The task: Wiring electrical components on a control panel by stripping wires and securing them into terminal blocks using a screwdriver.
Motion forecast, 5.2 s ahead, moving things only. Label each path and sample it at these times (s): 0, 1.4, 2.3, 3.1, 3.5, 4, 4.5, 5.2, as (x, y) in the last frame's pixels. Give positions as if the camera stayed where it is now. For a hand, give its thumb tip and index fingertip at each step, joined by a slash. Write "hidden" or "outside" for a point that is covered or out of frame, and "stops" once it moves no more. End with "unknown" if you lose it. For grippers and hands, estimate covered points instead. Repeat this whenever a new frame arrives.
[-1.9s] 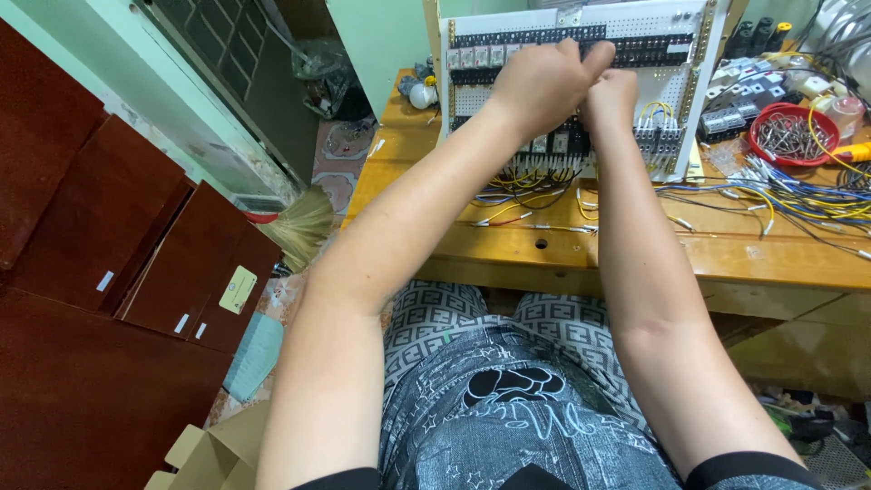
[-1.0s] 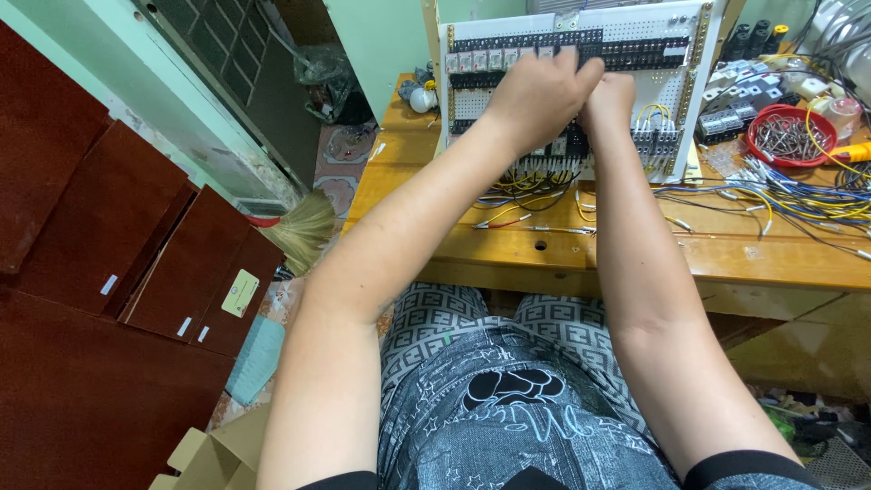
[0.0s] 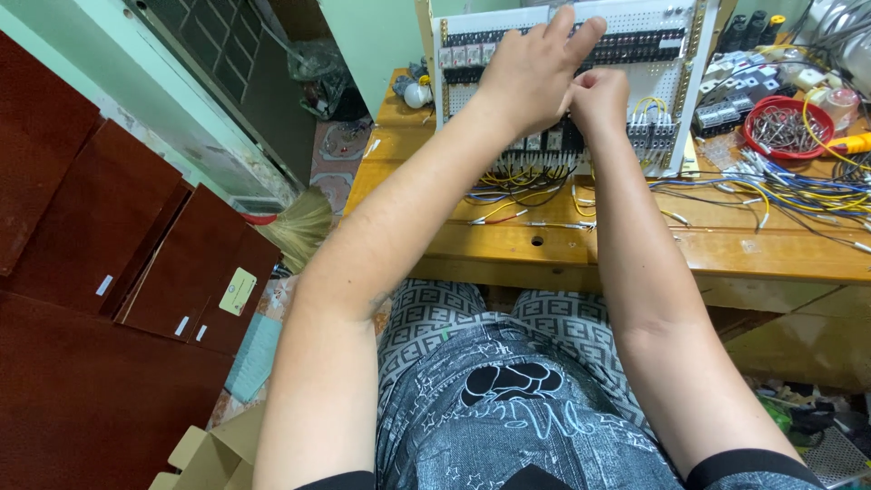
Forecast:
orange and blue screwdriver: hidden (519, 90) (537, 81) (522, 137) (520, 89) (535, 85) (518, 143) (520, 145)
left hand: (572, 80)/(594, 27) (535, 85)/(534, 88) (559, 77)/(551, 92) (555, 78)/(555, 82) (549, 72)/(554, 74) (554, 81)/(553, 94) (551, 86)/(552, 96) (546, 90)/(552, 101)
right hand: (576, 92)/(583, 100) (564, 86)/(568, 96) (557, 98)/(559, 103) (549, 95)/(557, 97) (550, 98)/(552, 96) (560, 97)/(559, 94) (561, 98)/(566, 101) (558, 98)/(567, 101)

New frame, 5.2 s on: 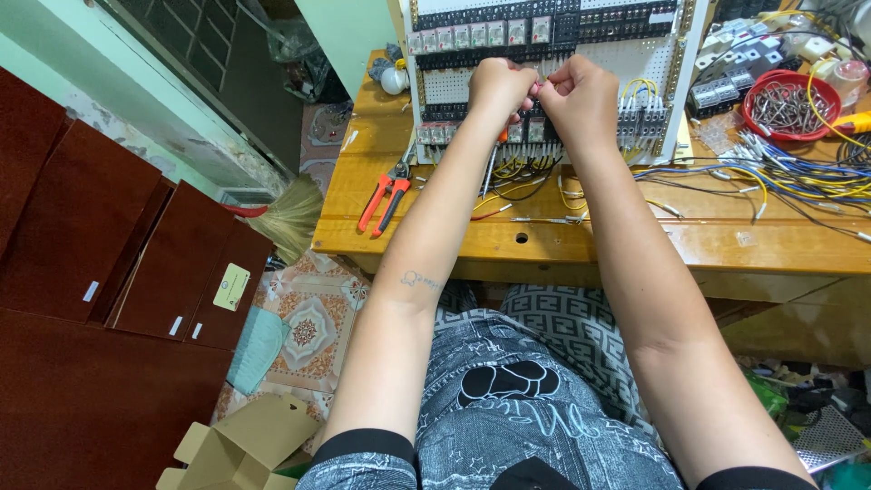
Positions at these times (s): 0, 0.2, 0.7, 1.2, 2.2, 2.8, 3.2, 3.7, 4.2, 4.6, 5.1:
orange and blue screwdriver: (502, 137) (503, 137) (504, 133) (508, 126) (515, 135) (491, 77) (501, 60) hidden hidden hidden hidden
left hand: (527, 77)/(534, 89) (529, 74)/(536, 87) (528, 77)/(537, 88) (533, 72)/(534, 77) (536, 88)/(533, 77) (501, 70)/(486, 52) (519, 53)/(508, 47) (535, 75)/(548, 47) (541, 65)/(562, 32) (551, 59)/(576, 24) (549, 56)/(575, 25)

